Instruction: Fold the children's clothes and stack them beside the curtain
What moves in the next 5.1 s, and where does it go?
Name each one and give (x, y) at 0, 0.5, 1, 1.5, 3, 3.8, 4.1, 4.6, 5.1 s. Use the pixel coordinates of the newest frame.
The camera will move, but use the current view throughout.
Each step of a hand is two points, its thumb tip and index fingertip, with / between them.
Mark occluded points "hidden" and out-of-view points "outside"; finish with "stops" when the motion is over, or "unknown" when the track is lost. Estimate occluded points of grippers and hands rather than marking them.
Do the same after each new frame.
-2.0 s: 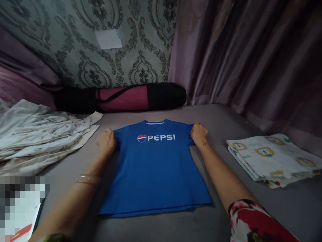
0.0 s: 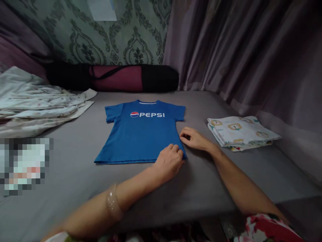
left hand: (183, 161)/(179, 159) (182, 159)/(183, 161) (187, 165)/(187, 165) (106, 139)/(104, 139) (105, 153)/(111, 144) (104, 153)/(111, 150) (101, 154)/(105, 154) (98, 142)/(102, 144) (124, 153)/(127, 141)
right hand: (181, 138)/(180, 140) (182, 142)/(184, 145) (170, 141)/(166, 129) (162, 135)/(162, 128) (122, 137)/(119, 129) (129, 107)/(132, 103) (121, 122)/(125, 115) (86, 174)/(91, 156) (143, 141)/(144, 130)

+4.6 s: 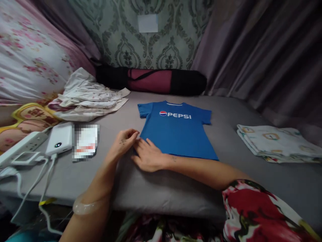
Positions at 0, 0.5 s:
left hand: (139, 133)/(140, 135) (158, 146)/(159, 136)
right hand: (131, 157)/(131, 143) (175, 138)/(173, 128)

